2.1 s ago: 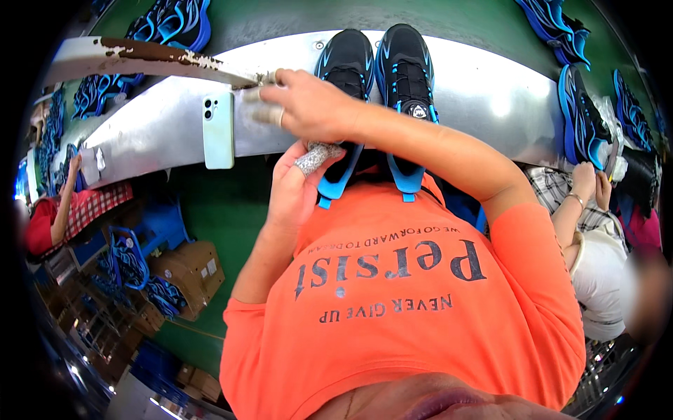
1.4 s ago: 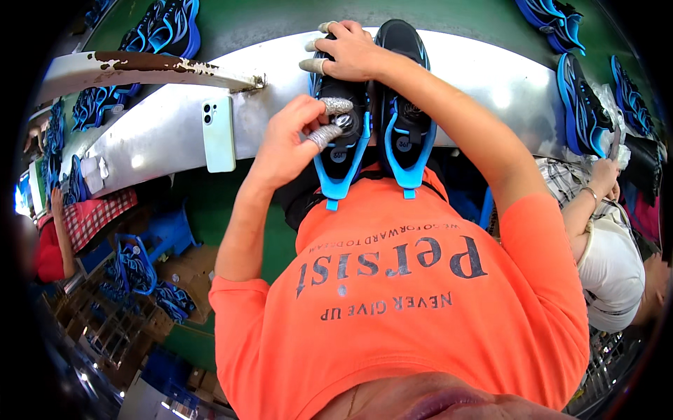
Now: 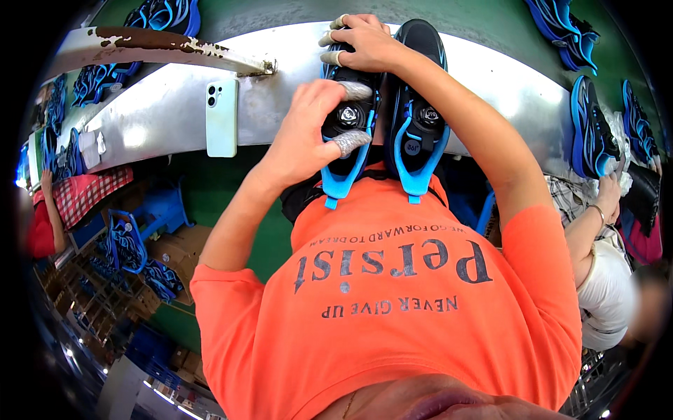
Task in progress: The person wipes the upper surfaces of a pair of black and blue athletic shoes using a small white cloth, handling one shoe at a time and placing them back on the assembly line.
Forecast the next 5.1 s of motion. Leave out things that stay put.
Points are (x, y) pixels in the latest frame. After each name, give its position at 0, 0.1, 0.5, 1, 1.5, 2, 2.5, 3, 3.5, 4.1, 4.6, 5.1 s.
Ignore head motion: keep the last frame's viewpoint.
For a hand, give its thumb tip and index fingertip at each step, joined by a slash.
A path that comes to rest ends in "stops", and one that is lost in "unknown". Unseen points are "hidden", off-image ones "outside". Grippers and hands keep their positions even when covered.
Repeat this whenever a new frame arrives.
black and blue athletic shoe: (349, 118) (349, 117) (348, 117) (345, 115) (344, 112) (344, 109) (345, 103) (339, 104) (334, 108) (339, 114) (360, 82) outside
black and blue athletic shoe: (419, 115) (419, 115) (419, 115) (419, 115) (419, 115) (419, 115) (419, 115) (419, 115) (419, 115) (419, 115) (414, 90) outside
left hand: (344, 129)/(352, 95) (347, 125)/(350, 94) (354, 123)/(356, 88) (349, 126)/(352, 97) (344, 125)/(349, 94) (319, 150)/(332, 145) (337, 135)/(348, 126) (332, 132)/(344, 122) (334, 131)/(346, 121) (383, 170)/(370, 139) (392, 121)/(384, 116) (338, 47)/(350, 28)
right hand: (325, 60)/(322, 41) (326, 59)/(323, 41) (330, 56)/(324, 39) (332, 55)/(323, 40) (330, 56)/(323, 40) (325, 56)/(321, 41) (327, 47)/(321, 37) (345, 116)/(327, 98) (342, 115)/(338, 96) (361, 83)/(348, 69) (453, 74)/(438, 67) (518, 7)/outside

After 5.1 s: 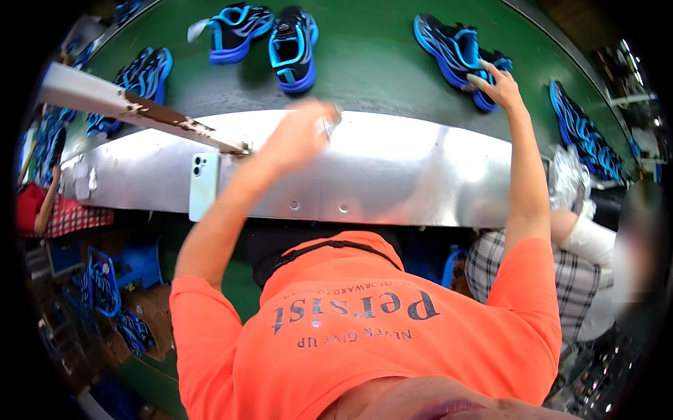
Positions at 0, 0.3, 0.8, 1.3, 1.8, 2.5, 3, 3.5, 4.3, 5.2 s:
black and blue athletic shoe: (446, 48) (446, 56) (310, 160) (316, 182) (317, 176) (315, 176) (311, 186) (312, 183) (325, 171) (325, 171)
black and blue athletic shoe: (491, 82) (477, 95) (353, 177) (360, 183) (367, 175) (367, 175) (358, 177) (358, 177) (374, 168) (372, 180)
left hand: (317, 128)/(327, 111) (321, 209)/(327, 204) (307, 186)/(290, 155) (295, 201)/(318, 183) (315, 216)/(324, 205) (313, 209)/(324, 202) (312, 199)/(315, 189) (311, 201)/(320, 185) (375, 203)/(385, 204) (381, 201)/(390, 201)
right hand: (468, 79)/(479, 61) (458, 76)/(466, 70) (345, 244)/(330, 215) (365, 190)/(362, 168) (382, 206)/(365, 190) (358, 213)/(349, 179) (354, 199)/(349, 185) (353, 203)/(348, 187) (379, 185)/(369, 168) (385, 191)/(376, 171)

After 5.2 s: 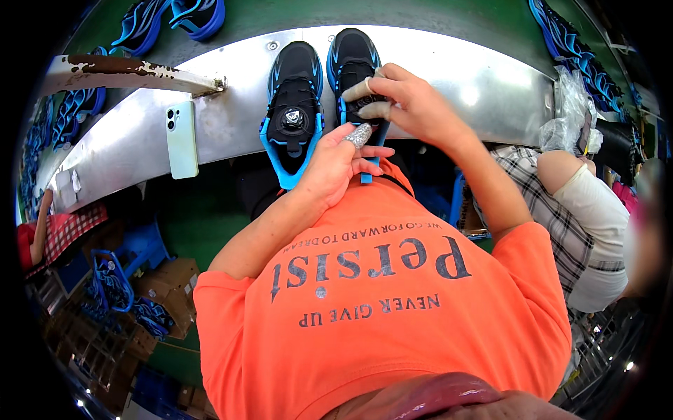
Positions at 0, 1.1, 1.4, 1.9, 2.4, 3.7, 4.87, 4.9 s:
black and blue athletic shoe: (293, 111) (296, 121) (290, 128) (286, 137) (281, 138) (289, 103) (207, 3) (207, 3)
black and blue athletic shoe: (355, 97) (366, 107) stops
left hand: (364, 128)/(375, 126) (296, 143)/(294, 116) (289, 152)/(288, 123) (286, 157)/(282, 127) (280, 163)/(280, 133) (313, 175)/(313, 151) (214, 125)/(196, 104) (210, 129)/(189, 110)
right hand: (367, 117)/(354, 96) (265, 83)/(260, 55) (264, 84)/(256, 58) (262, 87)/(252, 65) (259, 87)/(249, 67) (333, 91)/(315, 71) (350, 105)/(343, 102) (348, 108)/(341, 106)

